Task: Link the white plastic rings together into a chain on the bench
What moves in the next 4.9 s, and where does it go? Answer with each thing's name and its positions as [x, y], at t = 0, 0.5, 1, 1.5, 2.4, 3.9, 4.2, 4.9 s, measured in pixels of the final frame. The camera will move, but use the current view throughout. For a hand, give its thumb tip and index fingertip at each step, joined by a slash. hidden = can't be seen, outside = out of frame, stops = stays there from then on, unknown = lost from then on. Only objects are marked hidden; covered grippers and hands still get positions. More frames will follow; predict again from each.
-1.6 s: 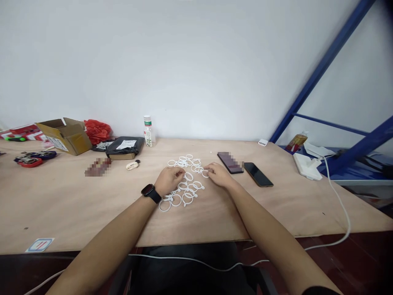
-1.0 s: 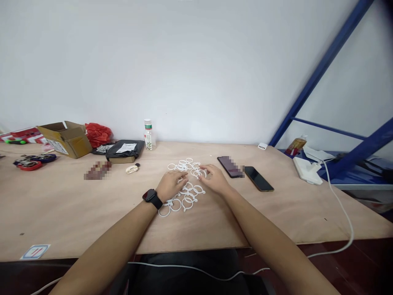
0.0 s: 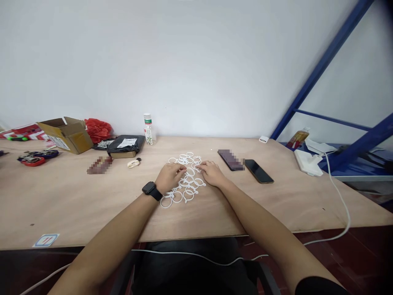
white plastic ring: hidden [197, 167] [197, 161] [185, 163] [186, 162] [187, 167] [188, 172] hidden
left hand: [186, 170]/[186, 171] [188, 175]/[188, 175] [187, 172]/[188, 166] [187, 167]/[186, 167] [180, 162]/[183, 158] [187, 168]/[188, 167] [189, 169]/[191, 169] [173, 167]/[175, 164]
right hand: [203, 170]/[196, 167] [199, 170]/[197, 165] [197, 169]/[197, 154] [186, 174]/[184, 158] [190, 170]/[190, 163] [190, 170]/[188, 165] [191, 169]/[188, 169] [194, 170]/[193, 172]

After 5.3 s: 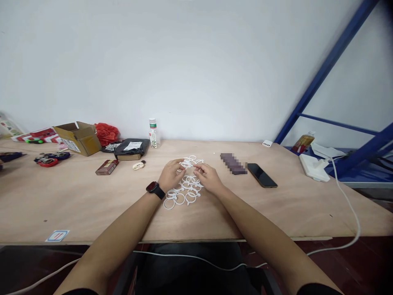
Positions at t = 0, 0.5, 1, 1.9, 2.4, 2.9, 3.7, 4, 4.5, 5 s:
white plastic ring: [185, 166] [193, 173] hidden hidden hidden hidden hidden hidden hidden hidden
white plastic ring: hidden hidden [178, 165] [195, 169] [194, 173] hidden hidden hidden hidden hidden
white plastic ring: hidden hidden hidden hidden hidden [200, 162] [192, 171] [192, 173] hidden hidden
left hand: [185, 170]/[185, 170] [193, 174]/[194, 168] [179, 171]/[179, 166] [192, 179]/[195, 174] [193, 175]/[197, 169] [194, 183]/[196, 180] [191, 172]/[193, 169] [190, 170]/[192, 169] [185, 171]/[185, 172] [186, 171]/[186, 175]
right hand: [195, 171]/[192, 166] [194, 172]/[189, 172] [195, 173]/[192, 174] [197, 167]/[194, 167] [194, 170]/[193, 172] [205, 171]/[201, 165] [194, 178]/[189, 174] [193, 179]/[190, 167] [195, 176]/[194, 165] [203, 170]/[202, 167]

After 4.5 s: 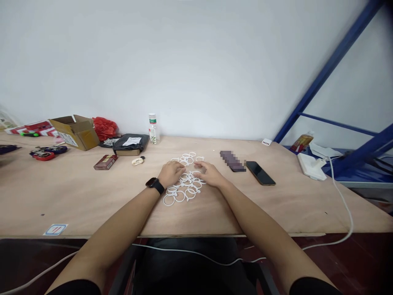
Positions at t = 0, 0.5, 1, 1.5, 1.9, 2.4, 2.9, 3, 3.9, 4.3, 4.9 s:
white plastic ring: [200, 159] [205, 163] [191, 166] [189, 168] [189, 168] [189, 169] [189, 170] hidden hidden hidden hidden
white plastic ring: hidden [175, 160] [175, 160] hidden hidden hidden hidden [179, 163] [181, 165] [193, 167] [192, 171]
left hand: [185, 168]/[185, 169] [186, 168]/[185, 172] [186, 165]/[190, 161] [187, 166]/[187, 166] [189, 167]/[190, 166] [189, 168]/[189, 168] [187, 166]/[187, 168] [182, 165]/[182, 164] [180, 162]/[181, 162] [192, 171]/[193, 167] [192, 168]/[193, 169]
right hand: [194, 173]/[193, 162] [202, 167]/[201, 164] [193, 170]/[188, 171] [188, 176]/[185, 171] [191, 173]/[186, 171] [190, 173]/[186, 172] [190, 173]/[189, 171] [189, 175]/[190, 171] [194, 168]/[192, 164] [195, 165]/[193, 163] [193, 167]/[193, 169]

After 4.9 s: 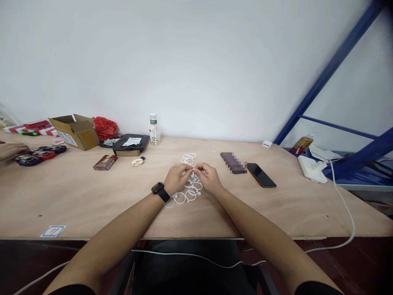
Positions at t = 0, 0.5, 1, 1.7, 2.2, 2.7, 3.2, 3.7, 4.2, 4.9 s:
left hand: [193, 170]/[195, 171] [194, 169]/[194, 172] [194, 169]/[195, 168] [196, 169]/[197, 168] [196, 169]/[197, 169] [195, 168]/[196, 169] [196, 168]/[197, 163] [196, 165]/[194, 165] stops

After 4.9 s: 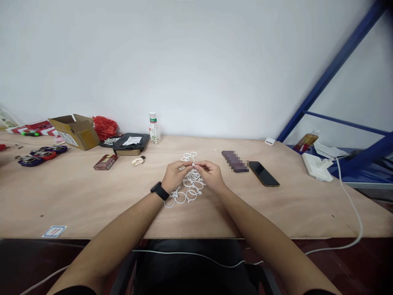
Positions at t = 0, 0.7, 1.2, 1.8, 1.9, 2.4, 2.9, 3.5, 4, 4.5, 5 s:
white plastic ring: hidden hidden [183, 165] [182, 168] [183, 168] [197, 168] [198, 170] hidden hidden hidden hidden
white plastic ring: hidden hidden hidden hidden hidden hidden hidden [186, 159] [189, 158] [191, 164] [189, 169]
left hand: [193, 167]/[195, 164] [195, 166]/[197, 165] [182, 169]/[183, 168] [184, 171]/[181, 173] [184, 171]/[181, 171] [196, 176]/[195, 167] [198, 177]/[199, 168] [192, 174]/[191, 171] [194, 176]/[192, 172] [189, 166]/[191, 158] [189, 166]/[189, 168]
right hand: [196, 165]/[194, 164] [195, 165]/[195, 165] [197, 169]/[195, 169] [196, 170]/[194, 169] [196, 170]/[194, 169] [199, 164]/[196, 162] [200, 165]/[197, 165] [199, 161]/[196, 161] [195, 163]/[189, 159] [195, 166]/[191, 160] [191, 168]/[191, 167]

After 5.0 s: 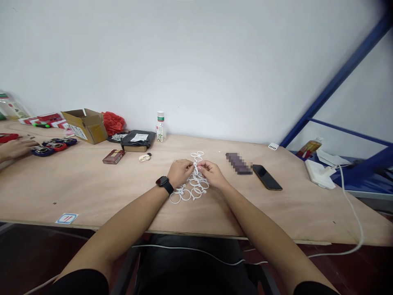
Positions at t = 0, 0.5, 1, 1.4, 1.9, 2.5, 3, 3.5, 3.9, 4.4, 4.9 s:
white plastic ring: hidden hidden hidden [198, 157] [203, 159] [202, 161] [219, 158] [222, 154] [199, 167] [200, 168] hidden
white plastic ring: hidden hidden hidden [201, 153] [204, 157] [201, 163] [219, 165] [221, 166] [221, 166] [221, 166] hidden
left hand: [195, 165]/[195, 167] [197, 168]/[199, 168] [199, 168]/[198, 170] [195, 168]/[192, 172] [196, 169]/[194, 171] [196, 166]/[197, 161] [198, 171]/[198, 167] [198, 172]/[198, 168] [198, 167]/[201, 161] [199, 167]/[202, 166] [195, 166]/[196, 166]
right hand: [197, 167]/[197, 166] [198, 166]/[198, 166] [199, 166]/[199, 166] [208, 158]/[204, 155] [209, 164]/[206, 163] [205, 164]/[204, 167] [218, 161]/[216, 162] [222, 157]/[220, 159] [202, 170]/[198, 171] [201, 171]/[197, 172] [215, 162]/[211, 160]

